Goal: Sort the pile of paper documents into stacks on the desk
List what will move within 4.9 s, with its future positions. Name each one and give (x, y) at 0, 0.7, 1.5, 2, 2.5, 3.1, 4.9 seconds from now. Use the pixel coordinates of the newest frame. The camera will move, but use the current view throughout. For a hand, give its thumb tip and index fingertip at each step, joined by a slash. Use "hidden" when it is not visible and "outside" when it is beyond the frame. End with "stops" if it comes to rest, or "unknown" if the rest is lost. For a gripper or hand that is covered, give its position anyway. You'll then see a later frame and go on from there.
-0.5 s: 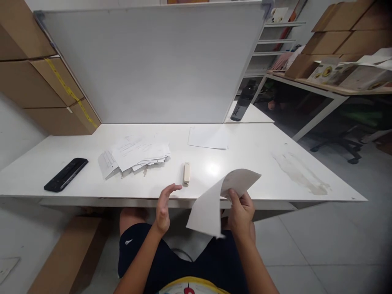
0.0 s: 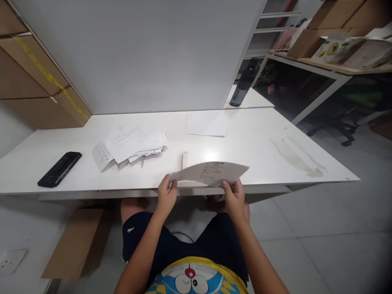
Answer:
cream stapler: (184, 160) (184, 160) (186, 157) (186, 169) (186, 168) (187, 167) (183, 167)
papers with printed receipts and logo: (209, 173) (200, 196) (212, 182) (240, 156) (198, 124) (203, 126) (203, 126)
papers with lines of text: (127, 142) (127, 142) (127, 142) (127, 142) (127, 142) (127, 142) (154, 144)
left hand: (176, 177)/(178, 176) (168, 204)/(164, 190) (184, 180)/(189, 165) (188, 174)/(192, 157) (192, 176)/(186, 155) (193, 175)/(187, 156) (135, 172)/(139, 161)
right hand: (222, 179)/(221, 178) (225, 198)/(221, 193) (247, 193)/(232, 186) (234, 171)/(232, 175) (208, 131)/(212, 128) (156, 146)/(153, 137) (173, 146)/(172, 139)

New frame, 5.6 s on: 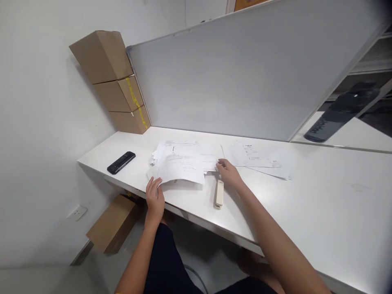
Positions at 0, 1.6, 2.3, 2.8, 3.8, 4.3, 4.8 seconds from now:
papers with lines of text: (184, 168) (190, 166) (213, 163) (226, 199) (229, 199) (226, 242) (252, 233)
left hand: (158, 188)/(163, 181) (159, 171)/(159, 167) (185, 168)/(186, 155) (202, 188)/(194, 172) (202, 189)/(196, 181) (194, 216)/(190, 205) (209, 217)/(213, 201)
right hand: (215, 164)/(213, 161) (224, 160)/(224, 156) (237, 159)/(235, 154) (249, 191)/(244, 179) (259, 218)/(268, 206) (262, 261)/(258, 242) (290, 251)/(289, 233)

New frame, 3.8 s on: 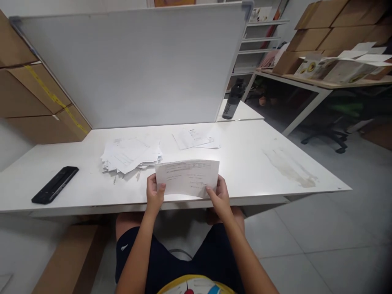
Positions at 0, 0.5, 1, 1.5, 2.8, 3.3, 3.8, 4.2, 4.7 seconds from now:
papers with lines of text: (187, 179) (194, 215) (208, 197) (210, 196) (197, 139) stops
hole-punched sheet with printed border: hidden hidden hidden hidden (133, 150) (133, 150) (133, 150) (130, 155) (147, 172)
left hand: (164, 180)/(158, 175) (164, 207)/(159, 199) (177, 202)/(176, 187) (182, 194)/(188, 183) (189, 150)/(181, 137) (182, 147)/(179, 140) (185, 148)/(183, 142) (164, 150)/(161, 142) (136, 184)/(144, 177)
right hand: (209, 184)/(212, 173) (218, 213)/(213, 202) (230, 197)/(227, 186) (230, 193)/(228, 184) (212, 139)/(214, 135) (213, 141)/(214, 138) (211, 141)/(212, 136) (211, 141)/(212, 136) (215, 147)/(215, 141)

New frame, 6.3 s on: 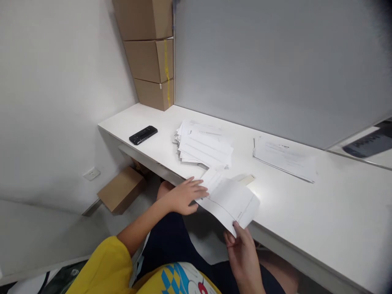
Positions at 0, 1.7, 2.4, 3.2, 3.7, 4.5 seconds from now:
cream stapler: (247, 180) (247, 180) (247, 180) (247, 180) (247, 180) (250, 172)
hole-punched sheet with printed border: (227, 200) (214, 207) (195, 183) hidden hidden hidden
paper with gray stripes: (205, 149) (199, 165) (230, 216) (257, 183) (254, 200) (260, 216)
left hand: (198, 200)/(208, 192) (170, 170)/(170, 177) (185, 206)/(180, 214) (226, 172)/(210, 159) (215, 180)/(213, 180) (249, 174)/(256, 169)
right hand: (233, 220)/(231, 213) (232, 227)/(226, 222) (264, 229)/(238, 216) (286, 201)/(296, 198) (281, 218)/(279, 210) (289, 234)/(287, 229)

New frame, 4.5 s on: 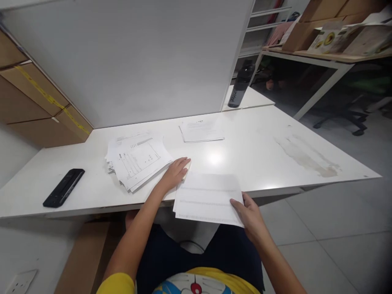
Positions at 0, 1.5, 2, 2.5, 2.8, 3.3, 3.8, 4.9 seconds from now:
cream stapler: (187, 166) (185, 175) (185, 179) (184, 175) stops
paper with gray stripes: (209, 198) hidden (199, 137) (199, 134) stops
papers with printed table: (141, 162) (141, 162) (141, 162) (142, 167) (143, 164) (142, 167) (145, 171) (136, 162)
left hand: (187, 168)/(191, 160) (186, 172)/(188, 162) (186, 172)/(186, 163) (153, 179)/(146, 165) (139, 191)/(140, 181) (135, 189)/(129, 187) (139, 190)/(137, 202) (115, 181)/(117, 185)

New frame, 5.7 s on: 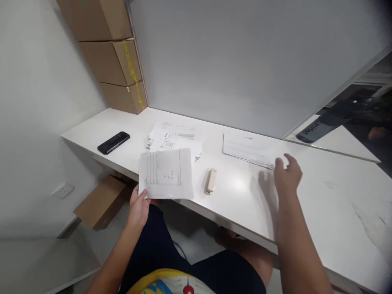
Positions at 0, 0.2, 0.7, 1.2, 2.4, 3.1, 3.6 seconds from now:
papers with printed table: (166, 174) (171, 199) (210, 208) (224, 194) (233, 219) (290, 173) (250, 146)
left hand: (147, 188)/(141, 179) (149, 210)/(146, 199) (173, 197)/(169, 192) (189, 187)/(190, 184) (208, 193)/(216, 178) stops

